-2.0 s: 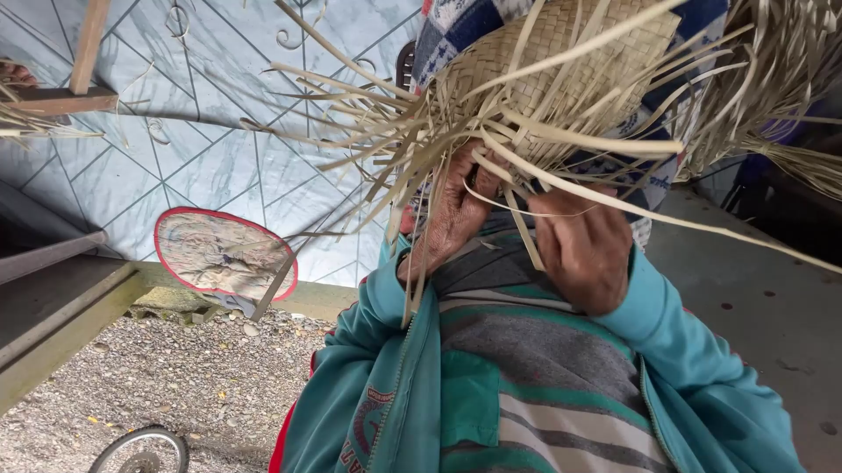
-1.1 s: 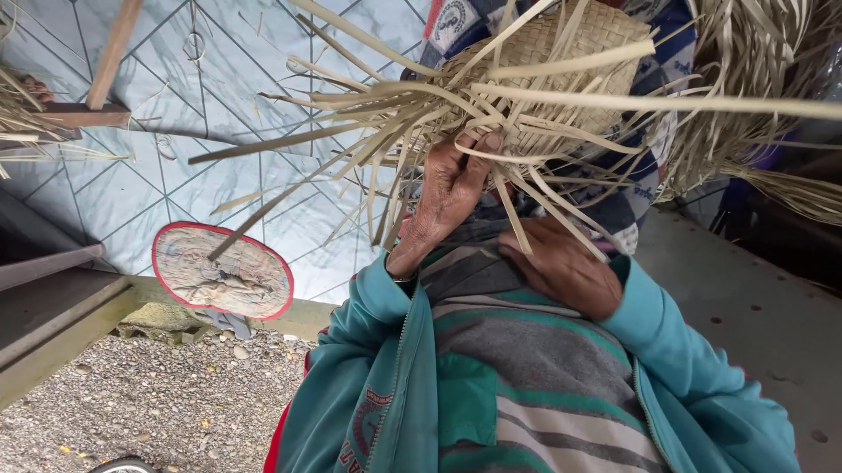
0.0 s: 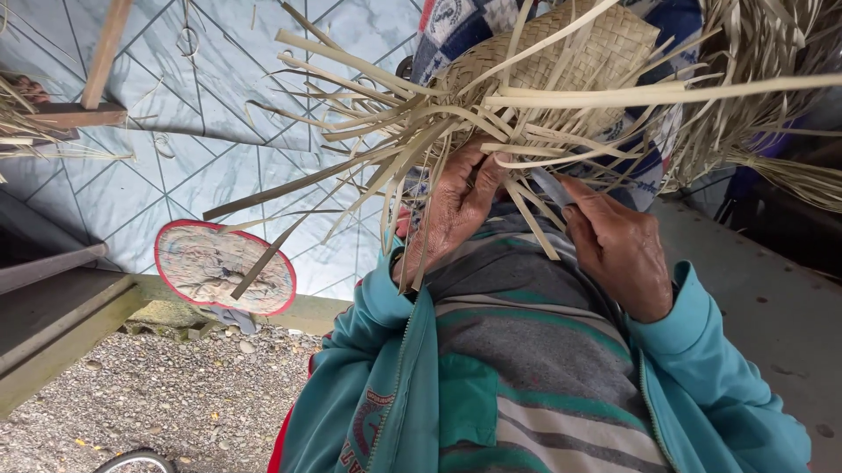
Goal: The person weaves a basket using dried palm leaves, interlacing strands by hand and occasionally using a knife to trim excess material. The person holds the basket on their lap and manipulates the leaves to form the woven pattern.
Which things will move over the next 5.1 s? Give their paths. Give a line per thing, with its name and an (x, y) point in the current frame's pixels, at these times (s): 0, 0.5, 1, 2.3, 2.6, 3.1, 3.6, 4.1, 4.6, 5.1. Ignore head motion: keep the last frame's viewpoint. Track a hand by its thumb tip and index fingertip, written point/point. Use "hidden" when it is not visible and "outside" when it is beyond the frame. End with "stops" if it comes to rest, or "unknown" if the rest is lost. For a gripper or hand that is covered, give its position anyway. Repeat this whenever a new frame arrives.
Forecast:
knife with purple handle: (563, 200) (557, 193) (550, 185) (550, 182) (551, 180) (544, 187) (562, 192) (559, 188) (552, 187) (540, 187)
left hand: (491, 154)/(507, 125) (499, 164)/(503, 149) (504, 156)/(511, 143) (499, 160)/(508, 138) (484, 157)/(489, 141) (487, 167)/(500, 162) (494, 162)/(505, 150) (497, 165)/(507, 145) (502, 174)/(509, 155) (508, 168)/(515, 163)
right hand: (572, 214)/(562, 177) (567, 204)/(557, 171) (560, 200)/(550, 170) (568, 199)/(553, 169) (558, 184)/(548, 166) (545, 191)/(537, 178) (567, 204)/(561, 180) (568, 205)/(560, 172) (567, 202)/(559, 176) (542, 199)/(542, 175)

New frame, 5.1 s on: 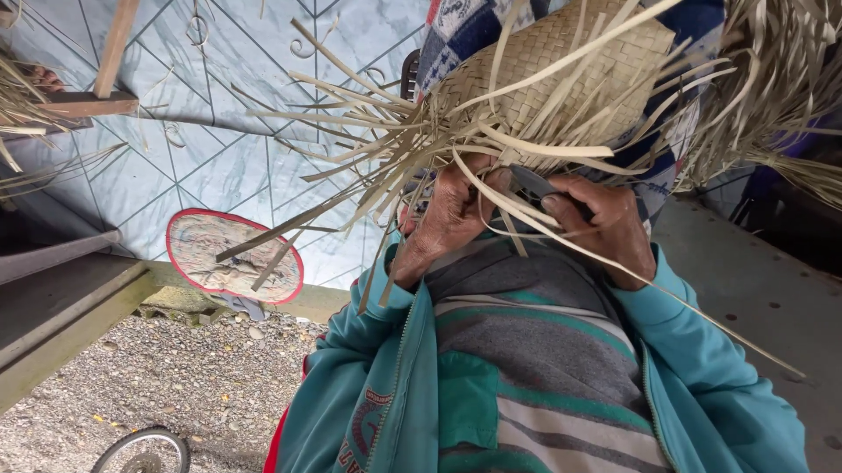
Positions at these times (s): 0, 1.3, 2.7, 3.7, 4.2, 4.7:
woven palm leaf basket: (542, 84) (542, 84) (499, 144) (506, 114) (552, 113) (525, 108)
knife with purple handle: (545, 191) (580, 201) (556, 191) (581, 86) hidden hidden
left hand: (511, 172)/(518, 166) (497, 159)/(513, 148) (488, 191)/(490, 185) (478, 161)/(492, 170) (506, 157)/(514, 162) (470, 173)/(476, 175)
right hand: (546, 204)/(547, 179) (562, 211)/(567, 172) (489, 200)/(472, 180) (493, 98)/(489, 94) unknown

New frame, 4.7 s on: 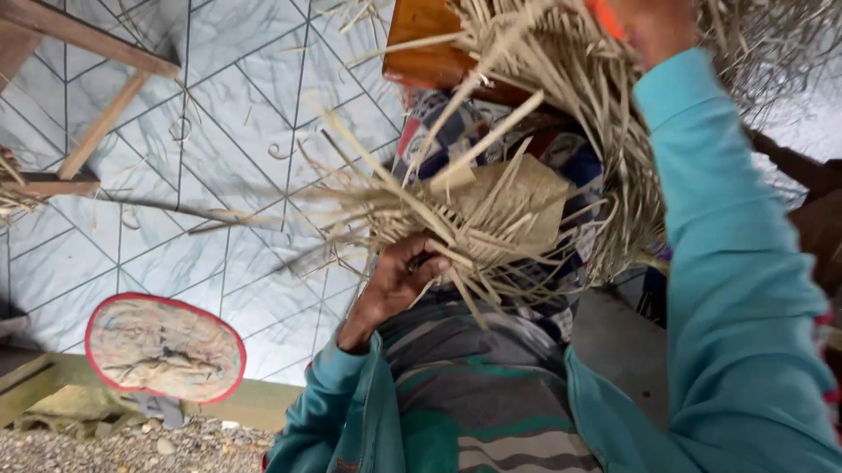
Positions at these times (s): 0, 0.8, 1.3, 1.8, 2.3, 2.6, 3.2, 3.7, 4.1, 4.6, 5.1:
woven palm leaf basket: (487, 217) (466, 216) (455, 247) (446, 242) (458, 240) (461, 237) (460, 236) (465, 236) (458, 228) (467, 223) (478, 205)
left hand: (449, 259)/(452, 261) (428, 245)/(439, 242) (419, 267)/(428, 271) (427, 268)/(435, 277) (430, 266)/(430, 282) (433, 268)/(436, 281) (448, 268)/(444, 277) (446, 268)/(444, 267) (442, 262)/(448, 266) (455, 245)/(457, 263) (462, 239)/(464, 227)

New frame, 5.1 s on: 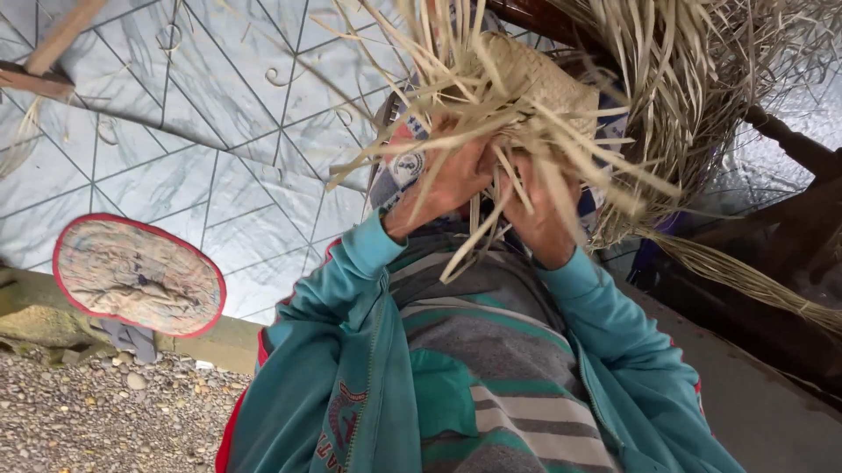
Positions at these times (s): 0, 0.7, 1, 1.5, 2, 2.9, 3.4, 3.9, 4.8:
woven palm leaf basket: (520, 99) (514, 102) (521, 104) (511, 90) (517, 88) (524, 96) (503, 112) (516, 86) (526, 74)
left hand: (496, 138)/(497, 129) (490, 156)/(493, 155) (488, 147)/(489, 133) (488, 143)/(493, 125) (484, 127)/(492, 104) (491, 147)/(495, 132) (499, 133)/(480, 147) (489, 135)/(494, 123) (507, 108)/(492, 133)
right hand: (494, 172)/(506, 151) (511, 168)/(504, 167) (505, 164)/(503, 166) (545, 126)/(535, 123) (521, 138)/(516, 123) (399, 135)/(403, 7) outside outside (524, 129)/(534, 122)

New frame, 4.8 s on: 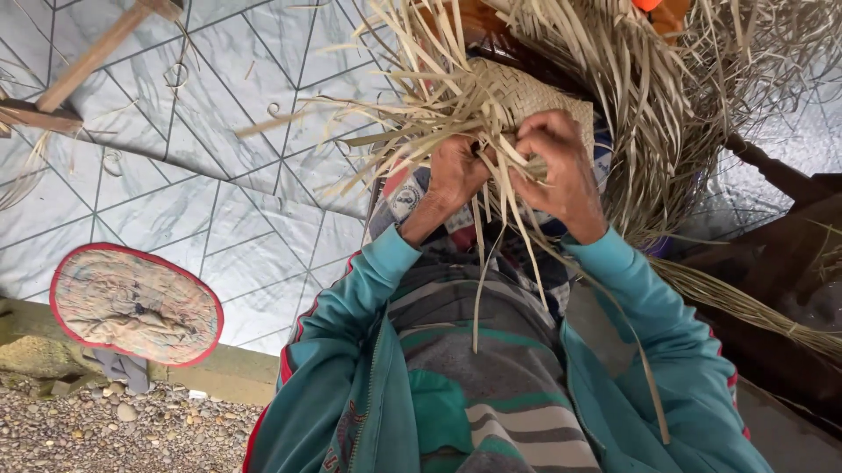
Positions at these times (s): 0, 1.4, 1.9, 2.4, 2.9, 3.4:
left hand: (497, 145)/(484, 167) (452, 140)/(460, 147) (465, 146)/(466, 153) (465, 156)/(467, 158) (466, 168)/(467, 169) (474, 168)/(473, 167)
right hand: (513, 165)/(522, 159) (465, 182)/(474, 137) (469, 177)/(459, 162) (460, 183)/(453, 176) (460, 162)/(460, 161) (482, 154)/(481, 155)

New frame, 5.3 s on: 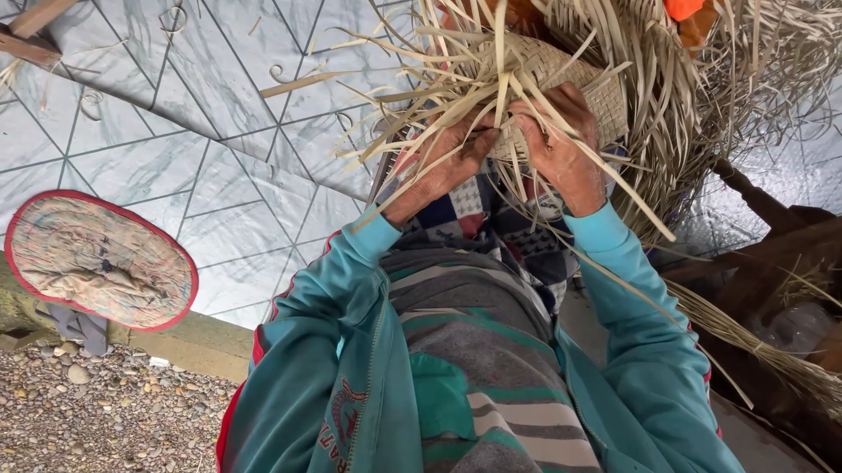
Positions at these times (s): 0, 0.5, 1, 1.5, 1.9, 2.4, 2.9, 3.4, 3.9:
left hand: (482, 121)/(498, 110) (501, 137)/(508, 107) (498, 136)/(507, 109) (503, 130)/(508, 105) (504, 124)/(510, 112) (507, 123)/(522, 118) (510, 133)/(508, 135) (487, 146)/(510, 98) (502, 125)/(497, 129)
right hand: (519, 112)/(514, 108) (519, 107)/(520, 107) (521, 115)/(528, 111) (524, 149)/(526, 142) (528, 142)/(526, 118) (517, 114)/(522, 97) (515, 118)/(531, 109) (525, 107)/(533, 107) (510, 113)/(524, 103)

